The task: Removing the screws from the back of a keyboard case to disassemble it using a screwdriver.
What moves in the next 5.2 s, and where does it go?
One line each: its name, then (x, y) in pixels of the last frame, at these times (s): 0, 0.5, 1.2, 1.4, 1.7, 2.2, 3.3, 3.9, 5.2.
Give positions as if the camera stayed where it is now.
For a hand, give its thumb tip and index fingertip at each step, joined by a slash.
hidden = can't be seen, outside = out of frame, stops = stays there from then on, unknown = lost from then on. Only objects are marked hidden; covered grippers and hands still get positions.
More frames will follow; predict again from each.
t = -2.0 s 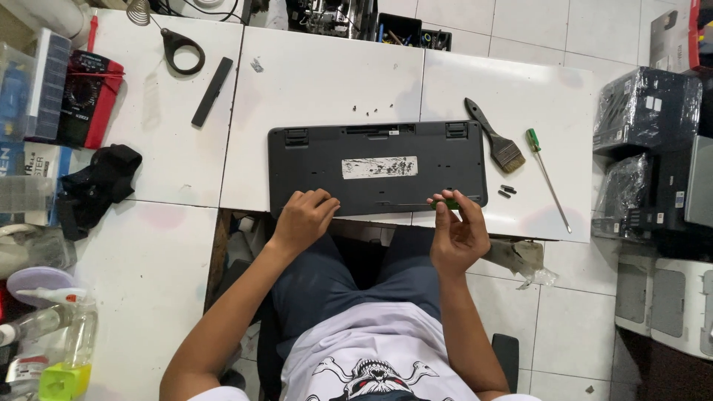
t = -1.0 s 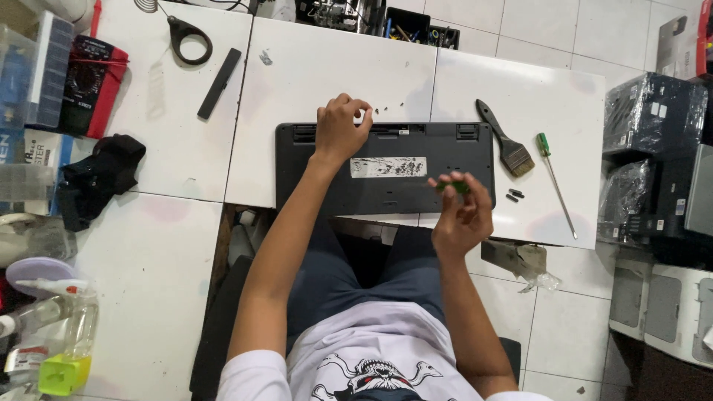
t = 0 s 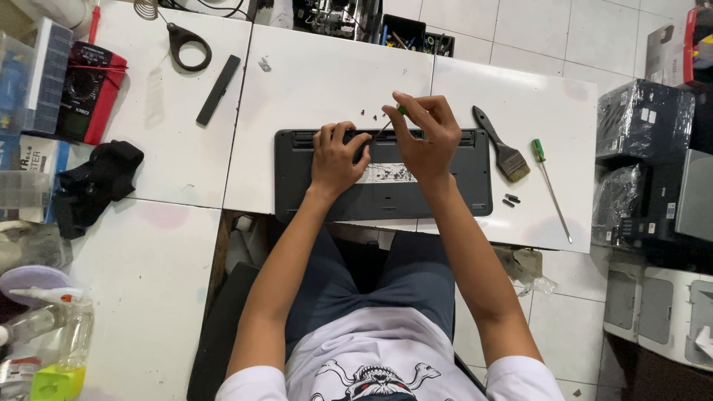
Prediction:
small green-handled screwdriver: (389, 123) (388, 115) (427, 114) (435, 117) (442, 121) (440, 124) (287, 108) (278, 106) (271, 100)
left hand: (365, 148)/(367, 139) (369, 144)/(370, 138) (368, 129)/(369, 132) (370, 131)/(375, 125) (370, 139)/(374, 126) (365, 132)/(374, 132) (297, 163)/(279, 137) stops
right hand: (392, 108)/(397, 91) (395, 105)/(399, 73) (443, 108)/(454, 78) (455, 113)/(467, 81) (460, 118)/(474, 87) (457, 120)/(471, 92) (293, 96)/(289, 69) (281, 100)/(269, 76) (260, 91)/(255, 73)

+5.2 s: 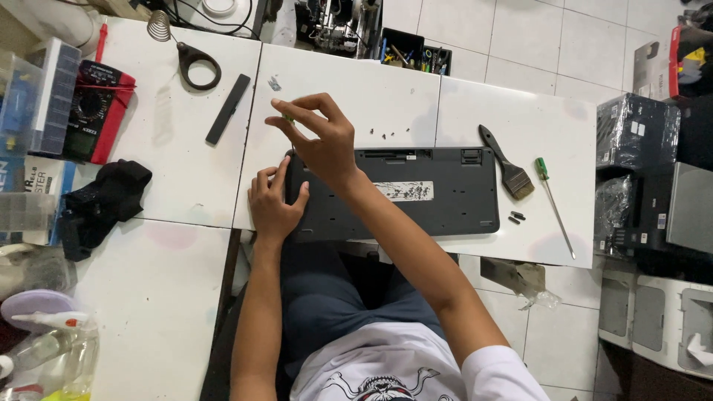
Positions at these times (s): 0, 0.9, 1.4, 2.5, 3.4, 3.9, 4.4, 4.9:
small green-handled screwdriver: (291, 127) (292, 129) (289, 127) (474, 103) (551, 134) (539, 143) (534, 135) (540, 133)
left hand: (306, 184)/(287, 157) (306, 183)/(283, 157) (306, 184)/(283, 157) (305, 177)/(284, 155) (310, 163)/(287, 150) stops
right hand: (279, 117)/(276, 101) (283, 119)/(277, 94) (287, 118)/(273, 83) (504, 98)/(534, 78) (579, 126)/(597, 107) (559, 139)/(571, 121) (547, 122)/(563, 107) (548, 110)/(562, 99)

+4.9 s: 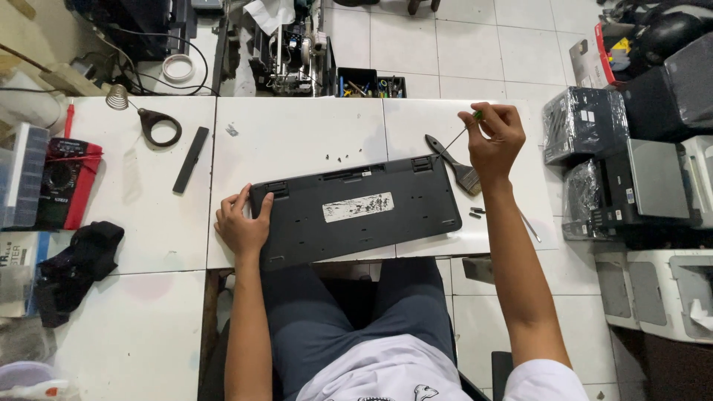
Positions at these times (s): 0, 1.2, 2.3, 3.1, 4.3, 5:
black keyboard: (355, 211) (357, 210) (358, 209) (349, 213) (336, 213) (341, 212)
small green-handled screwdriver: (463, 131) (465, 135) (468, 131) (459, 126) (244, 215) (249, 220)
left hand: (271, 195)/(249, 187) (270, 196)/(248, 188) (270, 197)/(248, 188) (261, 220)/(247, 207) (262, 235)/(260, 226) (266, 231)/(261, 228)
right hand: (465, 111)/(473, 100) (469, 118)/(483, 120) (477, 120)/(498, 93) (471, 119)/(491, 98) (243, 214)/(238, 191) (251, 217)/(239, 208)

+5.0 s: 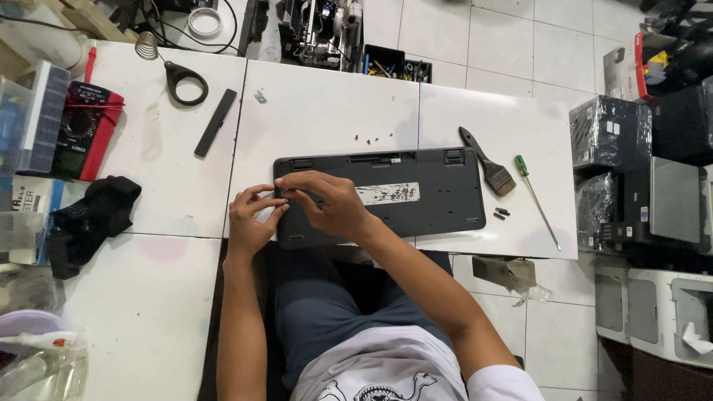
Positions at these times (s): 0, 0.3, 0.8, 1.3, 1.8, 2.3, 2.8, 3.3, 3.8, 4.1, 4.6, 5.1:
small green-handled screwdriver: (285, 194) (282, 192) (276, 189) (270, 186) (273, 187) (275, 188) (278, 189) (308, 195) (354, 195) (316, 224) (299, 223) (293, 225)
tiny black screw: hidden hidden hidden hidden hidden hidden (278, 205) (283, 208) (284, 213) (260, 197) (249, 199) (249, 199)
left hand: (289, 206)/(285, 203) (284, 208)/(279, 205) (280, 207)/(279, 203) (284, 208)/(281, 205) (284, 208)/(279, 204) (282, 206)/(279, 202) (281, 207)/(279, 203) (281, 204)/(279, 205) (272, 198)/(268, 199) (257, 191)/(255, 191) (262, 205)/(260, 200) (290, 248)/(288, 234)
right hand: (287, 191)/(278, 180) (266, 186)/(261, 174) (259, 203)/(236, 203) (264, 188)/(253, 168) (257, 192)/(257, 181) (262, 193)/(253, 183) (275, 188)/(267, 174) (311, 192)/(310, 183) (373, 179)/(376, 169) (320, 215)/(320, 198) (304, 212)/(301, 196) (298, 215)/(294, 201)

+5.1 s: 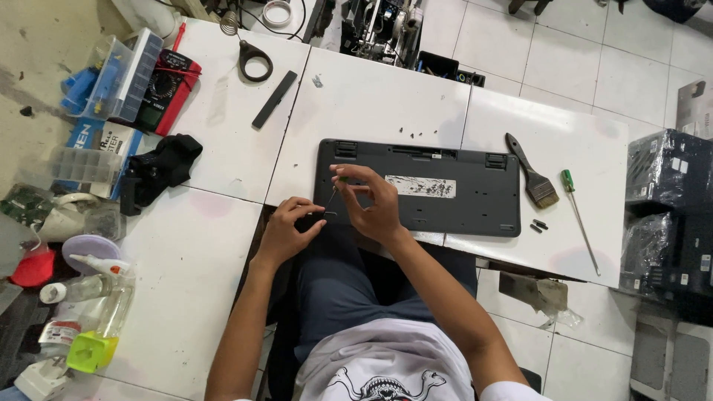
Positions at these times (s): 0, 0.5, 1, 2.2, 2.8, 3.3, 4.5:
small green-handled screwdriver: (333, 193) (333, 196) (332, 196) (329, 201) hidden hidden (319, 195)
right hand: (339, 186)/(338, 170) (337, 188)/(336, 175) (333, 193)/(333, 180) (332, 194)/(331, 181) (307, 211)/(311, 216) (297, 215)/(287, 212) (320, 197)/(310, 185)

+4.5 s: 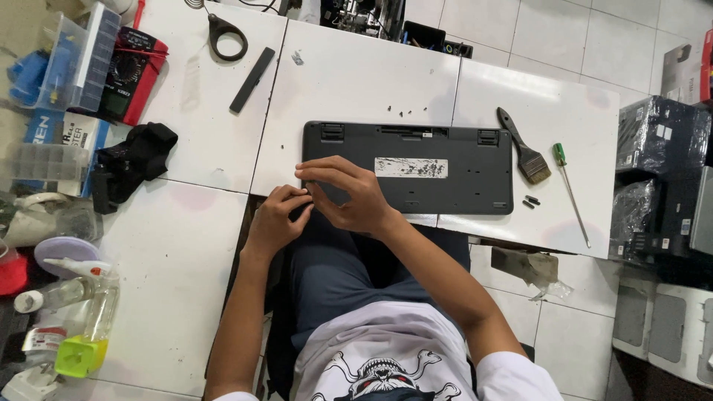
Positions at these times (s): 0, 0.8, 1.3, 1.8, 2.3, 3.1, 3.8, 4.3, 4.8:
small green-handled screwdriver: (305, 184) (431, 158) (516, 178) (450, 160) (391, 142) (376, 139) (378, 137) (372, 141) (371, 138)
left hand: (314, 207)/(312, 201) (286, 169)/(281, 170) (285, 165)/(284, 161) (355, 184)/(352, 167) (355, 184)/(352, 167) (354, 184)/(352, 168) (357, 169)/(354, 166) (355, 170)/(353, 167) (354, 169)/(348, 172)
right hand: (306, 185)/(295, 173) (454, 148)/(467, 131) (523, 159)/(522, 150) (458, 158)/(465, 139) (397, 139)/(400, 123) (382, 131)/(382, 114) (386, 128)/(380, 114) (370, 136)/(369, 114) (357, 137)/(363, 126)

